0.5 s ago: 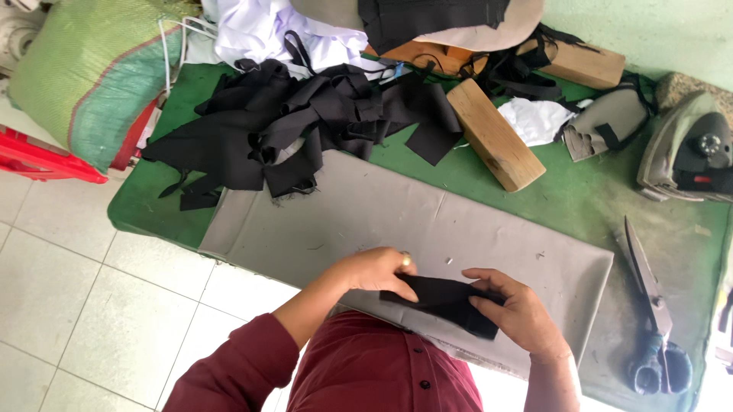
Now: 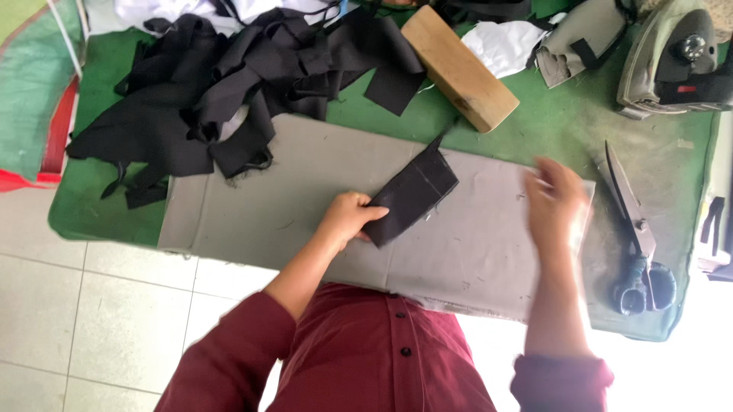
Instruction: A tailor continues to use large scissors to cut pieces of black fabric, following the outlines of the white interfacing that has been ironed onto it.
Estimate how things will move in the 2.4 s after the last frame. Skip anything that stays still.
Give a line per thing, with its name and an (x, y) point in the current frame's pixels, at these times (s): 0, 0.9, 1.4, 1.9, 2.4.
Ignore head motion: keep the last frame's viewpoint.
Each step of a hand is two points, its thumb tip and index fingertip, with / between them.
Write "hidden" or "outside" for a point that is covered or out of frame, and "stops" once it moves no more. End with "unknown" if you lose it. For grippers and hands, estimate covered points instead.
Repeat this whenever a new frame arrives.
small black fabric piece: (411, 196) (362, 211) (359, 211) stops
large scissors with blue handles: (639, 237) (631, 260) (454, 310) (439, 283) (433, 264)
left hand: (387, 216)/(377, 212) (321, 226)/(312, 217) (394, 225)/(387, 186) stops
right hand: (534, 188)/(546, 170) (604, 310)/(621, 330) (466, 362)/(465, 367) (447, 337)/(445, 334) (437, 312)/(441, 313)

